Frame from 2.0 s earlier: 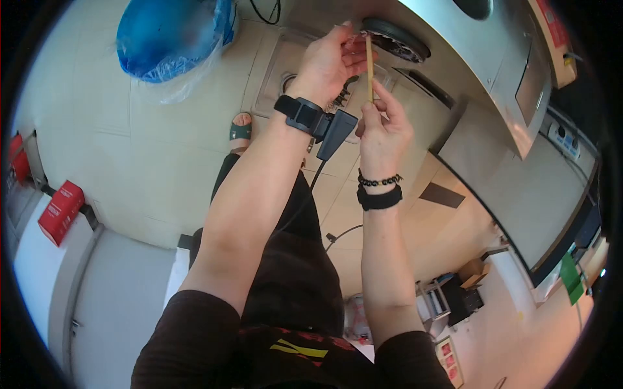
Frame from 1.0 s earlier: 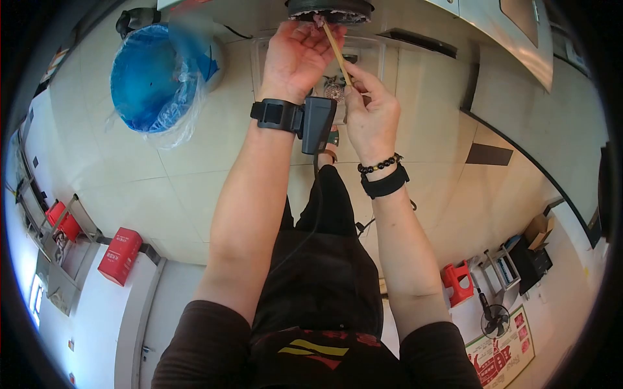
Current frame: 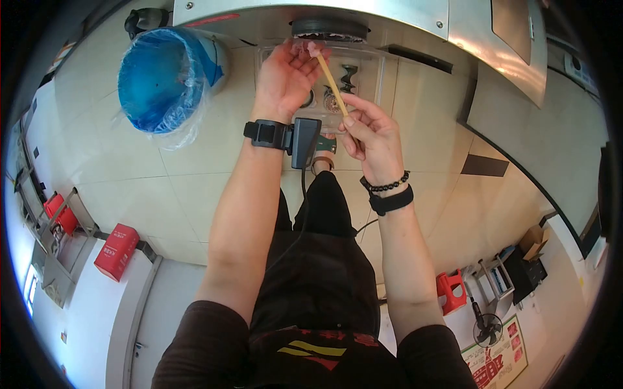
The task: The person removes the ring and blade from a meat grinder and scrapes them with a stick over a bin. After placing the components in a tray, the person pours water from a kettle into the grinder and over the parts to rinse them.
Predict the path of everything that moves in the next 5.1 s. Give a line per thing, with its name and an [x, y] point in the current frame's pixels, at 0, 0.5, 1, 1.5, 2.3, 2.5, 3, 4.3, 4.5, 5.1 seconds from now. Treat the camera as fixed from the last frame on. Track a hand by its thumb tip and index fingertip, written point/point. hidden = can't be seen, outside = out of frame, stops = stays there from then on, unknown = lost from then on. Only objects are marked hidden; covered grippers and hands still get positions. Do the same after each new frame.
wooden stick: [333, 86] [223, 126] [106, 118] [117, 104] [136, 98] [139, 97] [175, 99] [35, 183] [37, 194] [66, 220]
left hand: [289, 40]/[308, 43] [156, 96]/[190, 82] [72, 106]/[99, 96] [88, 104]/[125, 98] [126, 104]/[128, 80] [125, 103]/[121, 84] [128, 106]/[121, 89] [35, 195]/[53, 175] [38, 200]/[48, 183] [69, 225]/[75, 226]
right hand: [348, 120]/[343, 98] [259, 167]/[242, 136] [122, 138]/[109, 121] [132, 123]/[123, 113] [149, 119]/[142, 108] [152, 116]/[145, 105] [191, 116]/[188, 104] [68, 225]/[63, 201] [107, 224]/[103, 185] [176, 258]/[184, 244]

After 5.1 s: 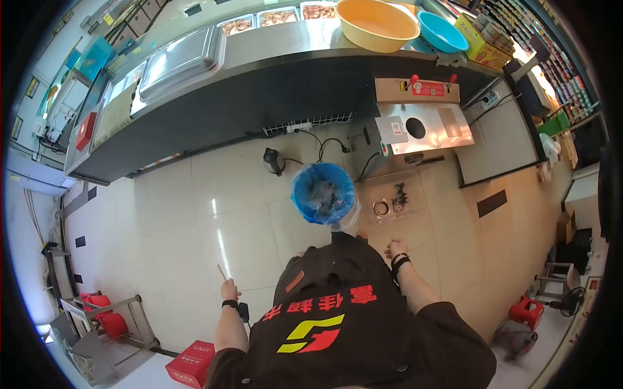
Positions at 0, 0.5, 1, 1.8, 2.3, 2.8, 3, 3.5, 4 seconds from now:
wooden stick: [224, 275] [219, 269] [209, 271] [178, 218] [218, 142] [239, 149] [223, 148] [218, 150] [218, 151]
left hand: [230, 280]/[234, 284] [229, 273]/[232, 272] [215, 272]/[219, 276] [180, 222]/[181, 228] [221, 145]/[224, 148] [241, 150]/[242, 152] [225, 149]/[227, 151] [221, 152]/[221, 155] [220, 152]/[220, 154]
right hand: [391, 245]/[392, 239] [362, 221]/[361, 215] [381, 141]/[381, 126] [288, 126]/[282, 126] [248, 151]/[253, 146] [269, 167]/[278, 167] [269, 168]/[280, 165] [272, 173]/[278, 170] [264, 172]/[271, 170]

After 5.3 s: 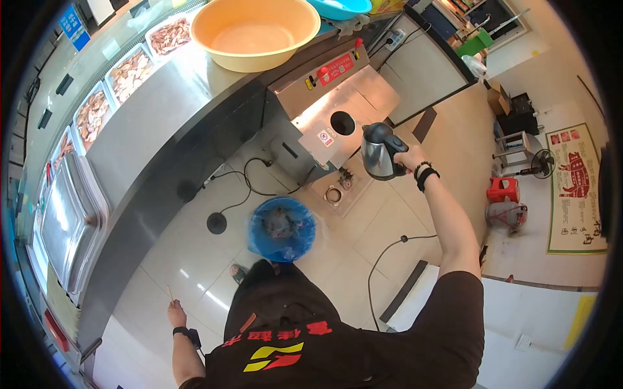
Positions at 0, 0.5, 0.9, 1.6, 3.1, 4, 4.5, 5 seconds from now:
wooden stick: [171, 296] [169, 305] [172, 302] [175, 301] [185, 303] [227, 175] [307, 125] [258, 179]
steel electric kettle with black handle: [382, 152] [372, 148] [374, 148] [375, 142] [359, 126] [370, 151] [374, 151] [366, 135]
left hand: [175, 300]/[178, 303] [172, 308]/[175, 311] [176, 307]/[180, 311] [179, 304]/[184, 310] [189, 305]/[194, 310] [239, 178]/[248, 179] [318, 126]/[322, 133] [271, 180]/[271, 182]
right hand: [396, 159]/[400, 158] [381, 142]/[388, 142] [383, 141]/[389, 139] [382, 125]/[385, 118] [352, 106]/[354, 103] [387, 145]/[390, 138] [395, 145]/[396, 140] [367, 110]/[365, 109]

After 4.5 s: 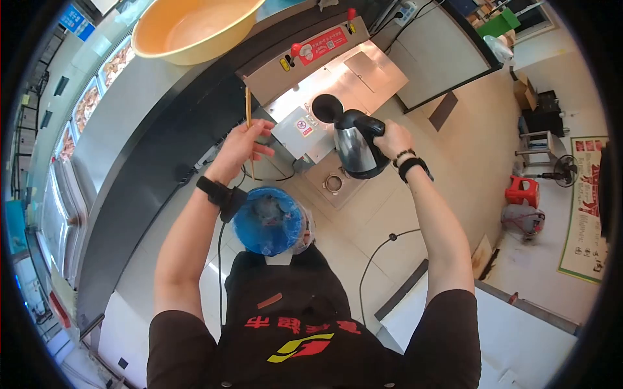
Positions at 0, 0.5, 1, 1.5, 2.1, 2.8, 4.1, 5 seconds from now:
wooden stick: [249, 122] [195, 187] [166, 265] [170, 275] [174, 276] [178, 276] [183, 274] [184, 279]
steel electric kettle with black handle: [360, 144] [355, 122] [354, 116] [351, 112] [349, 106] [347, 109] [340, 102] [336, 98]
left hand: [261, 122]/[271, 129] [206, 189]/[214, 188] [169, 268]/[174, 266] [173, 278]/[177, 277] [177, 279]/[181, 277] [180, 279]/[185, 279] [185, 277]/[189, 277] [187, 283]/[191, 282]
right hand: [381, 140]/[385, 133] [350, 95]/[349, 92] [344, 91]/[336, 78] [332, 89]/[332, 83] [327, 83]/[327, 78] [325, 89]/[325, 84] [315, 85]/[316, 81] [304, 82]/[304, 78]

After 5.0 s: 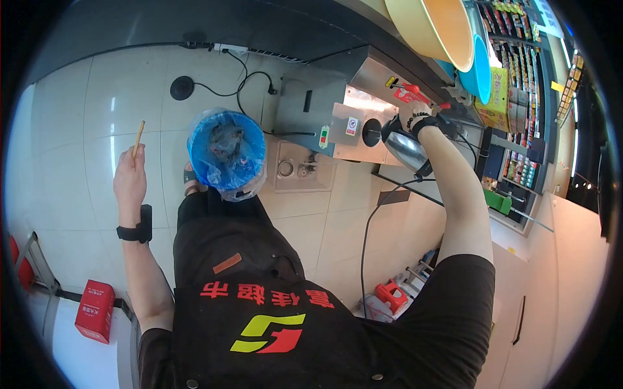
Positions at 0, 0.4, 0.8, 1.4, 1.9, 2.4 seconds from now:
wooden stick: [137, 140] [136, 141] [137, 139] [246, 64] [451, 187] [433, 194]
steel electric kettle with black handle: [407, 146] [403, 146] [400, 147] [382, 183] [371, 214] [382, 218]
left hand: [140, 148]/[139, 150] [139, 147]/[138, 150] [139, 146]/[138, 149] [254, 79]/[254, 82] [445, 201]/[432, 212] [432, 202]/[421, 213]
right hand: [406, 116]/[406, 112] [402, 117]/[404, 115] [404, 121]/[403, 117] [395, 200]/[401, 199] [372, 239]/[382, 239] [379, 237]/[390, 237]

